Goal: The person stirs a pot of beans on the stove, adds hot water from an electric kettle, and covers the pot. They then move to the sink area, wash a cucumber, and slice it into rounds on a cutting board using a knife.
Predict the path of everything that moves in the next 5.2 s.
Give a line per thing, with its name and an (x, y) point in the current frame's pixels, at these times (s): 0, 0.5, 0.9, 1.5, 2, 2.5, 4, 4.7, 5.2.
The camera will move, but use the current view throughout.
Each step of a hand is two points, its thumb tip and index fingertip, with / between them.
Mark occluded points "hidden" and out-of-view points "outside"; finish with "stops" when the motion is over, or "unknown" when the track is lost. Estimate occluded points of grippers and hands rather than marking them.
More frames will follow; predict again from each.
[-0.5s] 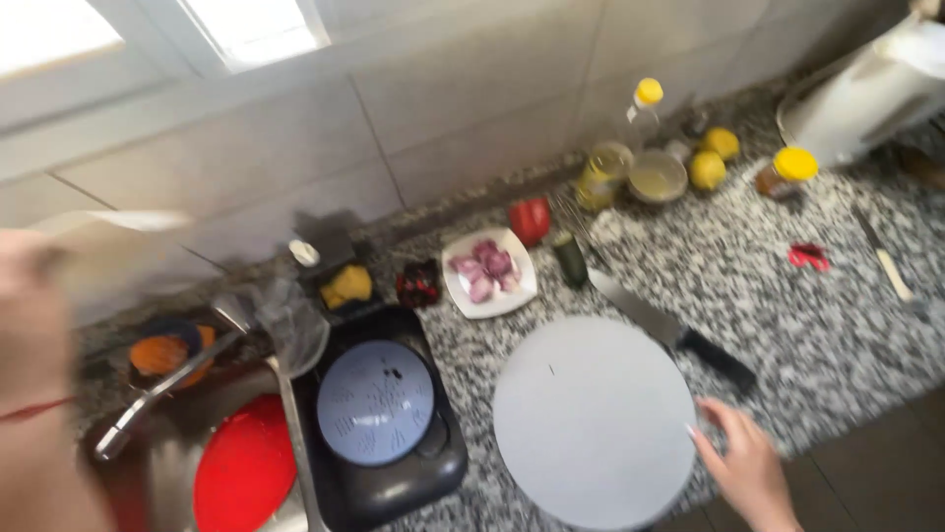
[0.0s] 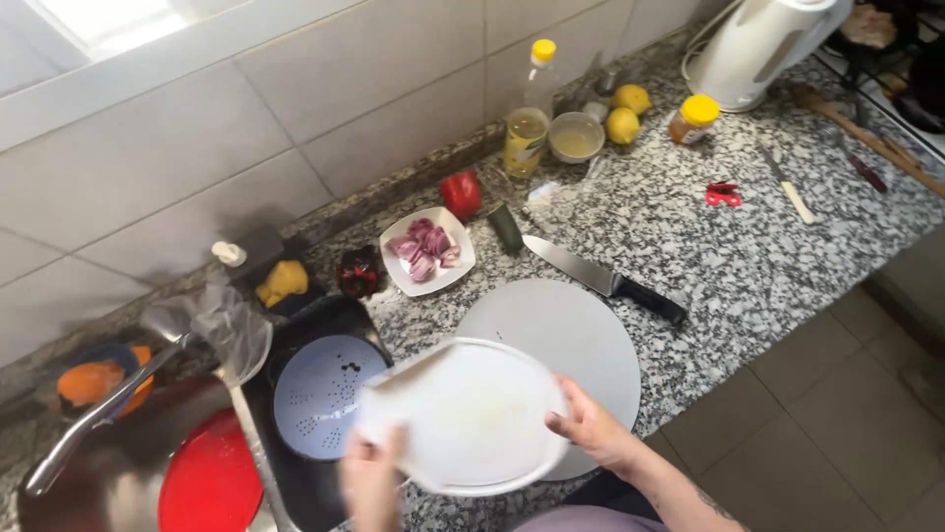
white cutting board: (465, 417) (547, 387) stops
large black-handled knife: (608, 281) (608, 281) (640, 288) (675, 301) (629, 379) (619, 388) (558, 339) (595, 359) (640, 361)
dark green cucumber half: (505, 229) (505, 229) (509, 218) (567, 309) (583, 376) (593, 378) (583, 366) (563, 386) (559, 392)
left hand: (392, 425)/(375, 417) (522, 367)/(520, 369) (531, 221)/(501, 222) (591, 317)/(559, 293) (591, 393)/(587, 366) (599, 392)/(594, 369) (582, 379)/(580, 366) (578, 393)/(564, 365) (546, 334)/(546, 319)
right hand: (547, 410)/(546, 374) (633, 311)/(642, 281) (691, 317)/(692, 296) (696, 327)/(691, 330) (669, 425)/(667, 412) (667, 433)/(670, 423) (612, 383)/(617, 378) (644, 401)/(650, 406) (696, 409)/(695, 403)

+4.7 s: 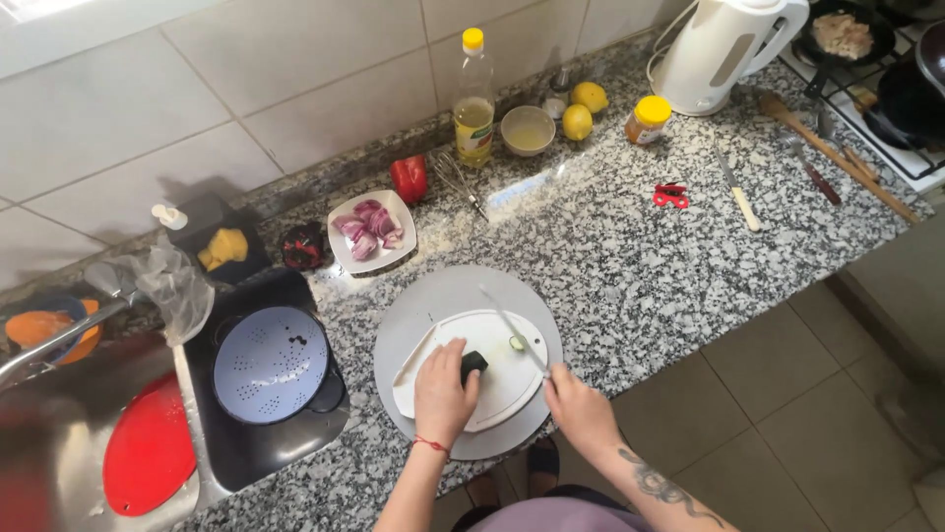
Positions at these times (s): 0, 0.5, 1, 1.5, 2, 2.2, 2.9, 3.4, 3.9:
large black-handled knife: (529, 349) (571, 353) (554, 353) (546, 358) (528, 367) (534, 360) (526, 326) stops
dark green cucumber half: (471, 365) (466, 371) (468, 370) (489, 375) (496, 366) (494, 365) (147, 480) (6, 458) outside
left hand: (477, 372)/(468, 343) (459, 314)/(462, 300) (475, 386)/(468, 361) (478, 400)/(482, 364) (500, 379)/(499, 352) (502, 380)/(490, 350) (133, 468)/(133, 458) outside outside
right hand: (547, 386)/(554, 391) (589, 395)/(593, 390) (572, 396)/(577, 383) (568, 401)/(569, 389) (551, 408)/(558, 405) (552, 398)/(563, 395) (310, 401)/(299, 367) (102, 286)/(69, 262) (4, 362)/outside

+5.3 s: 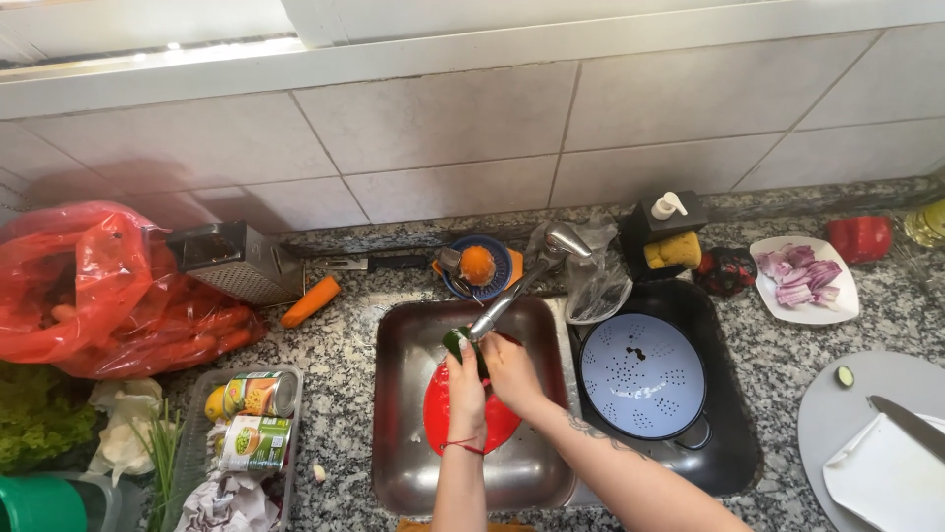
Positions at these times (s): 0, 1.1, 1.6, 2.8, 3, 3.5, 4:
large black-handled knife: (912, 424) (912, 424) (912, 424) (933, 497) (932, 495) (920, 503) (925, 471)
dark green cucumber half: (465, 349) (470, 436) (628, 434) outside outside outside outside
left hand: (459, 342)/(472, 331) (473, 417)/(478, 431) (665, 448)/(629, 415) outside outside outside outside
right hand: (480, 339)/(472, 354) (671, 486)/(629, 451) outside outside outside outside outside

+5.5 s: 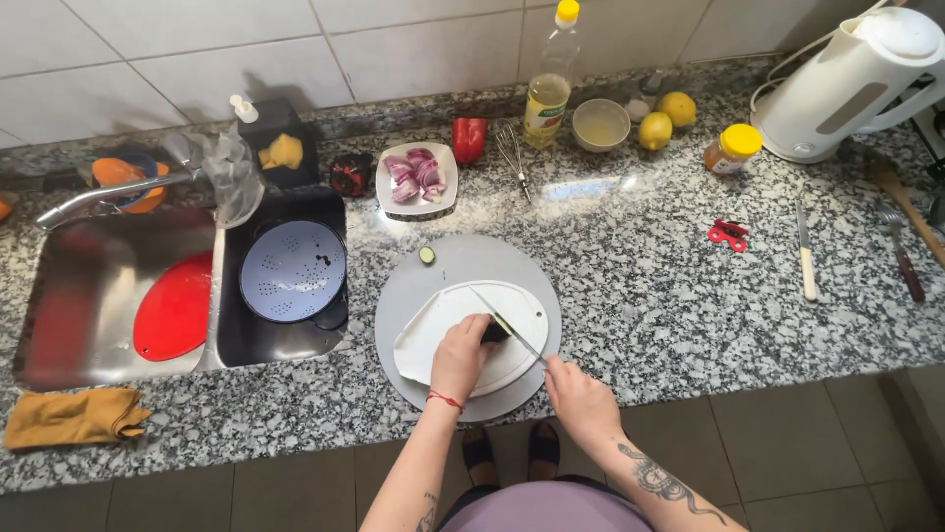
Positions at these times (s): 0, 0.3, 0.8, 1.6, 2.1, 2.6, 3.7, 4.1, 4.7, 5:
large black-handled knife: (524, 341) (521, 344) (494, 313) (502, 325) (518, 337) (516, 333) (510, 329) (492, 307) (514, 333) (519, 332)
left hand: (491, 347)/(490, 323) (489, 342)/(487, 318) (492, 340)/(488, 314) (490, 340)/(488, 317) (492, 345)/(506, 316) (491, 342)/(489, 318) (489, 341)/(488, 315) (494, 341)/(491, 315) (494, 341)/(494, 314) (494, 344)/(498, 304)
right hand: (545, 375)/(554, 369) (541, 377)/(551, 371) (522, 347)/(525, 339) (528, 359)/(527, 351) (533, 359)/(540, 346) (536, 365)/(547, 364) (532, 364)/(543, 364) (522, 347)/(527, 351) (527, 359)/(532, 358) (535, 357)/(536, 351)

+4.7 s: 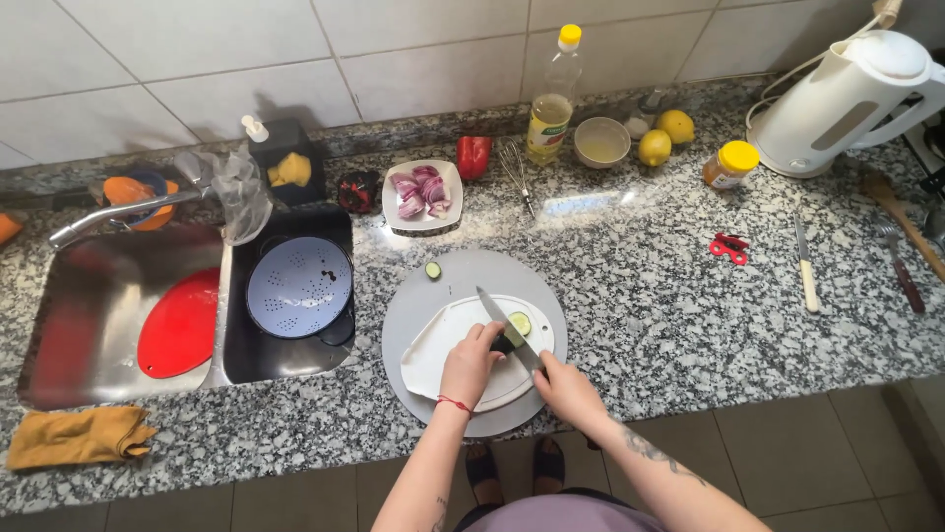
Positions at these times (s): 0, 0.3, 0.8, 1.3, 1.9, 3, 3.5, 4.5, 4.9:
large black-handled knife: (521, 347) (527, 347) (545, 351) (587, 325) (527, 359) (507, 336) (521, 349) (514, 340) (512, 339)
left hand: (501, 356)/(501, 329) (501, 359)/(505, 319) (527, 336)/(527, 318) (518, 315)/(517, 301) (498, 362)/(503, 339) stops
right hand: (535, 374)/(540, 373) (544, 372)/(544, 365) (552, 376)/(558, 336) (593, 362)/(610, 328) (546, 394)/(555, 383) (529, 376)/(534, 372) (543, 384)/(550, 381) (534, 369)/(537, 351) (536, 376)/(539, 359)

